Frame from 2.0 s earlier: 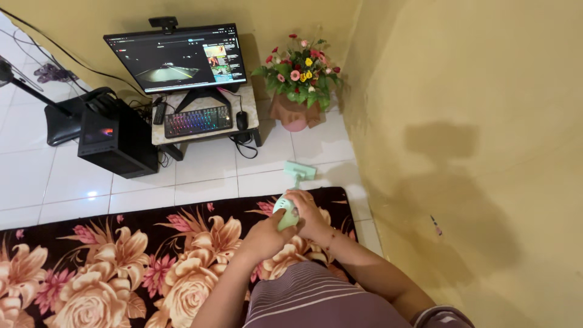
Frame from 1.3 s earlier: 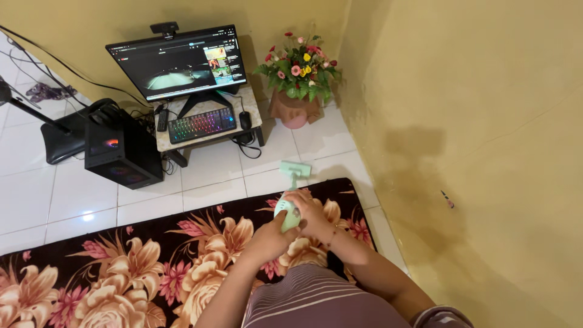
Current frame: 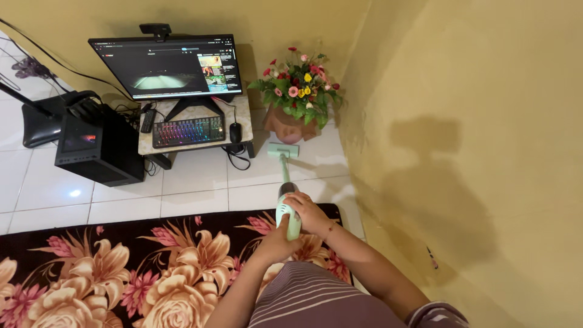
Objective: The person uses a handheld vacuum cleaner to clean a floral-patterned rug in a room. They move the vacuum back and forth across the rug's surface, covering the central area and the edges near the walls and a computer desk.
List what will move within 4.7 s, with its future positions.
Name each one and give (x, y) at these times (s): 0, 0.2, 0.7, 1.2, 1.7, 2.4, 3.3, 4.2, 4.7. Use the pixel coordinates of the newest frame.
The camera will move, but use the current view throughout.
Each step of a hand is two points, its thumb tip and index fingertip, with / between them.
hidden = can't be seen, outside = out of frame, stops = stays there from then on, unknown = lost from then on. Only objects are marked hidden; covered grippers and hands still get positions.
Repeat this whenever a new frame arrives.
mint green stick vacuum cleaner: (288, 195) (284, 200) (271, 214) (253, 238) (255, 245) (275, 209) (281, 193) (243, 175) (247, 178)
left hand: (303, 241)/(286, 209) (295, 241)/(278, 214) (284, 258)/(267, 227) (258, 283)/(249, 249) (258, 293)/(252, 258) (282, 251)/(271, 222) (284, 229)/(280, 202) (225, 211)/(234, 184) (227, 210)/(238, 185)
right hand: (292, 217)/(285, 202) (290, 223)/(282, 202) (278, 227)/(267, 215) (258, 261)/(252, 235) (264, 256)/(253, 242) (285, 224)/(275, 210) (284, 223)/(281, 193) (238, 208)/(239, 179) (243, 207)/(243, 183)

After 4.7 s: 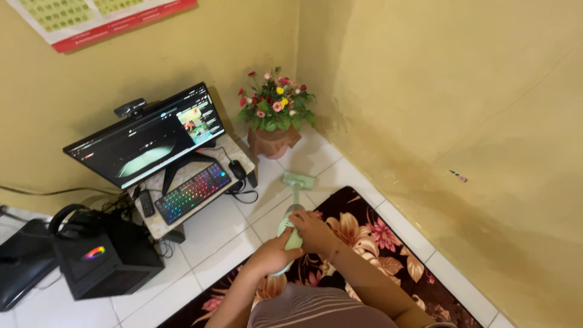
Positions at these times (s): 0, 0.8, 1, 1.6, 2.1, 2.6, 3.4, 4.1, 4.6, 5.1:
mint green stick vacuum cleaner: (292, 214) (321, 181) (326, 175) (307, 169) (277, 177) (265, 186) (310, 184) (311, 186) (271, 188) (270, 193)
left hand: (302, 252)/(288, 225) (324, 211)/(315, 191) (333, 211)/(321, 188) (306, 197)/(305, 178) (265, 209)/(272, 187) (247, 215)/(259, 195) (298, 216)/(305, 193) (301, 218)/(306, 197) (257, 219)/(266, 197) (255, 226)/(265, 202)
right hand: (300, 242)/(290, 221) (323, 212)/(320, 188) (328, 207)/(322, 182) (308, 199)/(306, 176) (270, 206)/(275, 182) (255, 215)/(264, 192) (300, 214)/(307, 190) (304, 219)/(309, 193) (262, 218)/(271, 194) (259, 222)/(270, 199)

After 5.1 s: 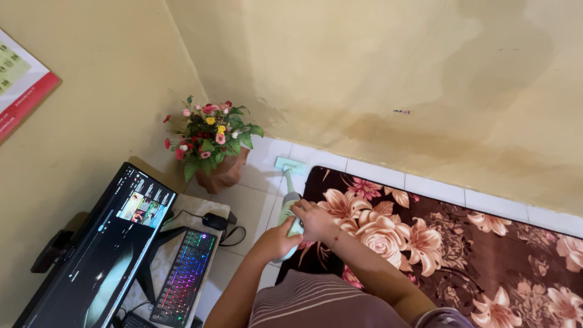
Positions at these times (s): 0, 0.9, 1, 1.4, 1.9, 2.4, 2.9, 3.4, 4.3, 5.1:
mint green stick vacuum cleaner: (290, 202) (301, 182) (305, 179) (314, 177) (301, 182) (240, 221) (241, 235) (247, 228) (288, 184) (256, 200)
left hand: (302, 238)/(291, 213) (313, 214)/(303, 194) (317, 212)/(306, 191) (328, 210)/(317, 190) (312, 216)/(302, 197) (235, 253)/(237, 235) (238, 274)/(239, 250) (244, 269)/(247, 246) (300, 216)/(292, 201) (262, 231)/(256, 215)
right hand: (297, 233)/(292, 208) (308, 213)/(304, 188) (313, 211)/(308, 185) (324, 204)/(315, 184) (312, 213)/(302, 190) (242, 247)/(239, 221) (242, 269)/(240, 240) (250, 261)/(249, 236) (301, 215)/(292, 190) (258, 229)/(256, 202)

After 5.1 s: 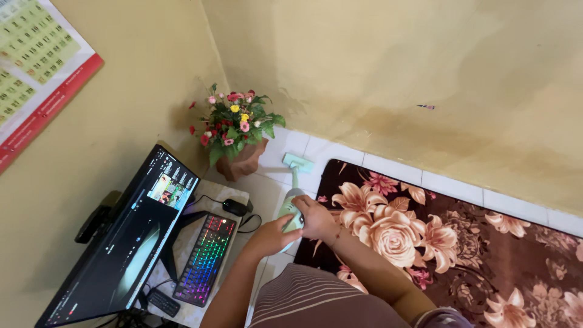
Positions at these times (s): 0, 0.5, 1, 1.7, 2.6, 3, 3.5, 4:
mint green stick vacuum cleaner: (292, 200) (277, 218) (281, 229) (317, 225) (329, 222) (306, 240) (259, 290) (271, 275)
left hand: (301, 233)/(291, 215) (280, 272)/(276, 234) (288, 275)/(279, 236) (331, 276)/(318, 237) (346, 270)/(329, 233) (313, 300)/(303, 260) outside/(254, 311) outside/(257, 320)
right hand: (293, 229)/(292, 201) (276, 245)/(276, 221) (279, 248)/(284, 218) (315, 250)/(313, 222) (327, 248)/(326, 220) (304, 270)/(303, 244) (252, 310)/(255, 284) (266, 301)/(268, 273)

